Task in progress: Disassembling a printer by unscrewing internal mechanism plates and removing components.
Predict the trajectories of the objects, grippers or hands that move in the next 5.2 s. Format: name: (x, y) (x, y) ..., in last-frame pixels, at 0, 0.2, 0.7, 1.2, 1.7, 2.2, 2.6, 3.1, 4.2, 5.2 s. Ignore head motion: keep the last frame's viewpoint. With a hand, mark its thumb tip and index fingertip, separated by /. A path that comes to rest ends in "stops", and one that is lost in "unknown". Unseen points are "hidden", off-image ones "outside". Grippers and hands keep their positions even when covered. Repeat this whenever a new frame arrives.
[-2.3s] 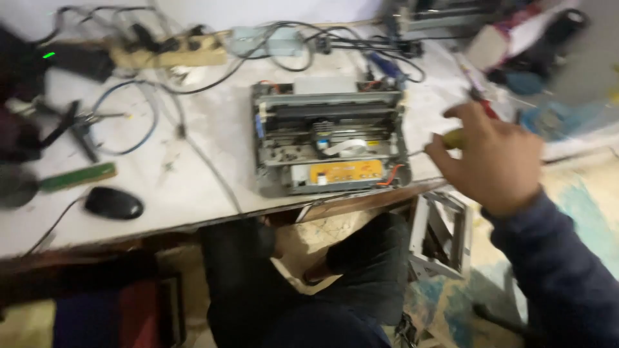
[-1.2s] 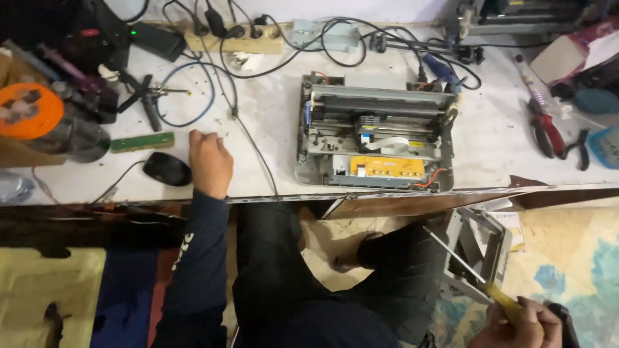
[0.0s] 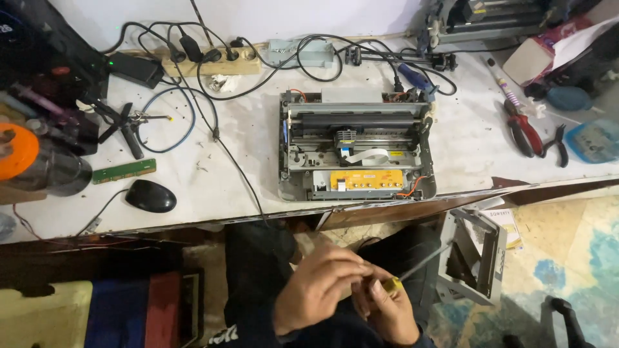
yellow-handled screwdriver: (400, 279) (401, 277) (393, 277) (334, 252) (321, 252) (394, 308) (483, 345) (533, 275) (491, 165) (456, 292)
open grey printer chassis: (356, 147) (356, 147) (356, 147) (356, 148) (352, 150) (349, 177) (382, 204) (396, 205) (362, 162) (386, 148)
left hand: (349, 269)/(358, 264) (356, 279)/(366, 263) (326, 229)/(329, 204) (267, 74)/(290, 78) (266, 78)/(288, 86) (258, 105)/(286, 150) (285, 201)/(317, 247) (341, 234)/(367, 277) (376, 245)/(390, 251) (425, 278)/(440, 257)
right hand: (371, 280)/(349, 277) (365, 276)/(354, 286) (359, 269)/(354, 276) (311, 247)/(311, 248) (302, 247)/(301, 245) (357, 293)/(351, 294) (442, 318)/(446, 317) (494, 262)/(487, 255) (471, 154)/(471, 163) (434, 283)/(425, 293)

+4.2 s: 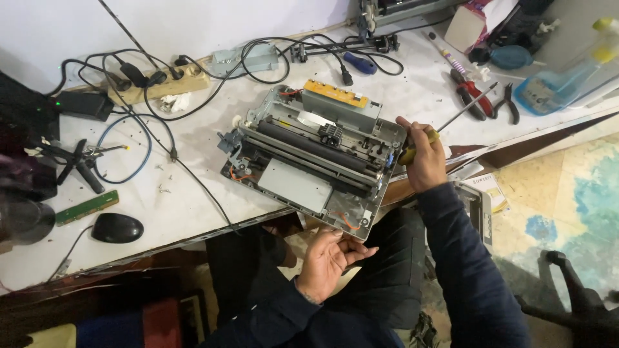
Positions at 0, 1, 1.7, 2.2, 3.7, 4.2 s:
yellow-handled screwdriver: (435, 133) (422, 263) (344, 247) (391, 217) (365, 225) (357, 232)
open grey printer chassis: (317, 155) (336, 134) stops
small silver screw: hidden hidden (302, 249) (253, 222) (255, 224) (262, 227)
left hand: (339, 233)/(353, 235) (384, 255)/(398, 232) (303, 253)/(307, 247) (252, 228)/(257, 222) (255, 231)/(262, 219) (263, 232)/(268, 220)
right hand: (416, 127)/(417, 135) (400, 258)/(394, 269) (333, 258)/(335, 261) (389, 240)/(386, 223) (385, 243)/(408, 231) (384, 241)/(413, 230)

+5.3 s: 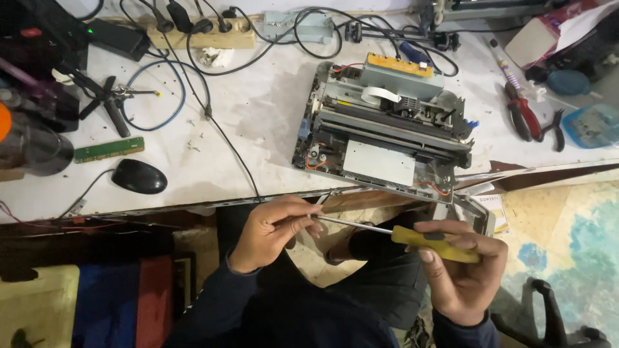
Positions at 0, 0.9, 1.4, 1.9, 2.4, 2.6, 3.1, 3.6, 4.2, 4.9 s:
yellow-handled screwdriver: (399, 235) (407, 167) (355, 136) (348, 136) (327, 127) (325, 131) (323, 133) (324, 127) stops
small silver screw: (313, 216) (332, 166) (312, 156) (309, 155) hidden hidden hidden hidden hidden hidden
left hand: (312, 223)/(322, 211) (295, 210)/(296, 192) (272, 215)/(272, 195) (272, 215)/(273, 194) (320, 165)/(305, 136) (325, 140)/(317, 127) (327, 137)/(320, 126) (315, 133)/(320, 127) (324, 144)/(332, 121) (318, 132)/(327, 125)
right hand: (427, 252)/(458, 246) (427, 168)/(463, 153) (360, 131)/(370, 108) (353, 130)/(356, 106) (289, 145)/(348, 126) (285, 145)/(350, 128) (287, 151)/(302, 85) (305, 137)/(310, 81) (307, 122)/(313, 87) (310, 133)/(313, 86)

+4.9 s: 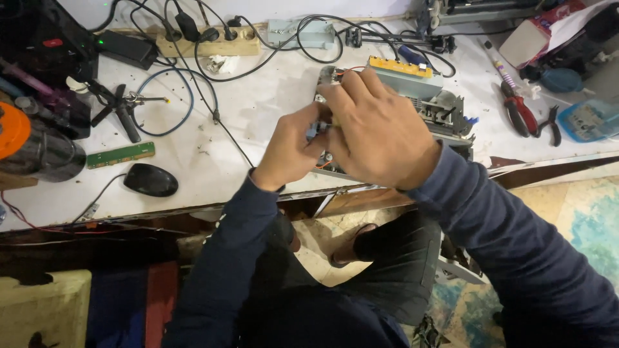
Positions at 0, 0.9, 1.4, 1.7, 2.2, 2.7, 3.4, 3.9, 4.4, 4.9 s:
left hand: (329, 128)/(337, 122) (334, 130)/(339, 122) (343, 147)/(347, 126) (327, 133)/(332, 131) (329, 134)/(338, 128) (334, 135)/(340, 137) (290, 142)/(286, 123) (185, 159)/(186, 148) (198, 128)/(194, 120) (196, 127)/(198, 123)
right hand: (323, 128)/(325, 84) (329, 118)/(334, 99) (325, 121)/(342, 106) (329, 125)/(334, 101) (329, 118)/(339, 106) (326, 124)/(342, 104) (331, 120)/(345, 95) (320, 121)/(336, 101) (326, 113)/(338, 107) (329, 107)/(340, 101)

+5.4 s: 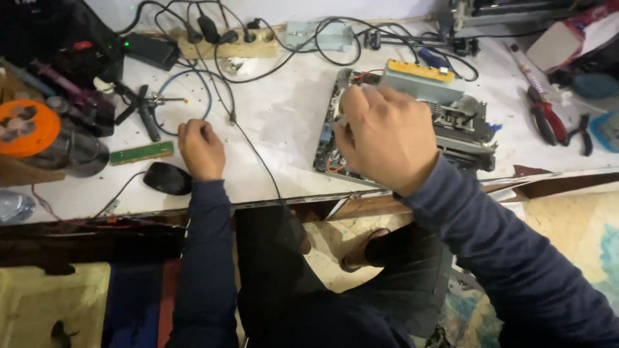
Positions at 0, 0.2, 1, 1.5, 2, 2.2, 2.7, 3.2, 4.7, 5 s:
yellow-handled screwdriver: (346, 126) (375, 135) (528, 183) (598, 285) (526, 274) (519, 281) (518, 286) (512, 281) (490, 263) (509, 264)
small silver screw: hidden hidden (203, 127) (297, 173) (422, 233) (429, 242) (435, 244) (430, 246) (411, 228) (416, 227)
left hand: (205, 128)/(208, 129) (204, 129)/(205, 128) (207, 124)/(205, 120) (290, 165)/(297, 164) (420, 241)/(428, 229) (429, 251)/(433, 240) (436, 250)/(438, 242) (431, 253)/(434, 244) (418, 243)/(421, 222) (417, 259)/(421, 221)
right hand: (345, 117)/(357, 117) (326, 122)/(357, 113) (580, 183)/(595, 163) outside (562, 295)/(602, 291) (557, 300)/(590, 292) (553, 304)/(585, 293) (550, 299)/(578, 287) (525, 283)/(546, 272) (552, 287)/(581, 273)

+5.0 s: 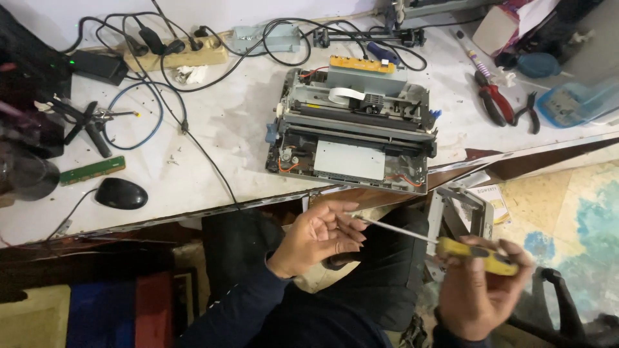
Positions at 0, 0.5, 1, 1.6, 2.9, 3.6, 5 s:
yellow-handled screwdriver: (442, 245) (575, 194) (519, 171) (518, 164) (481, 150) (479, 149) (486, 148)
small silver screw: (356, 217) (461, 178) (450, 176) (442, 175) hidden hidden hidden
left hand: (354, 248)/(356, 210) (332, 248)/(336, 224) (321, 243)/(326, 219) (321, 243)/(326, 219) (316, 245)/(323, 228) (313, 245)/(319, 230) (311, 244)/(317, 230)
right hand: (479, 262)/(504, 246) outside (534, 165)/(581, 145) (521, 160)/(564, 135) (463, 147)/(480, 130) (460, 144)/(484, 125) (465, 145)/(490, 125)

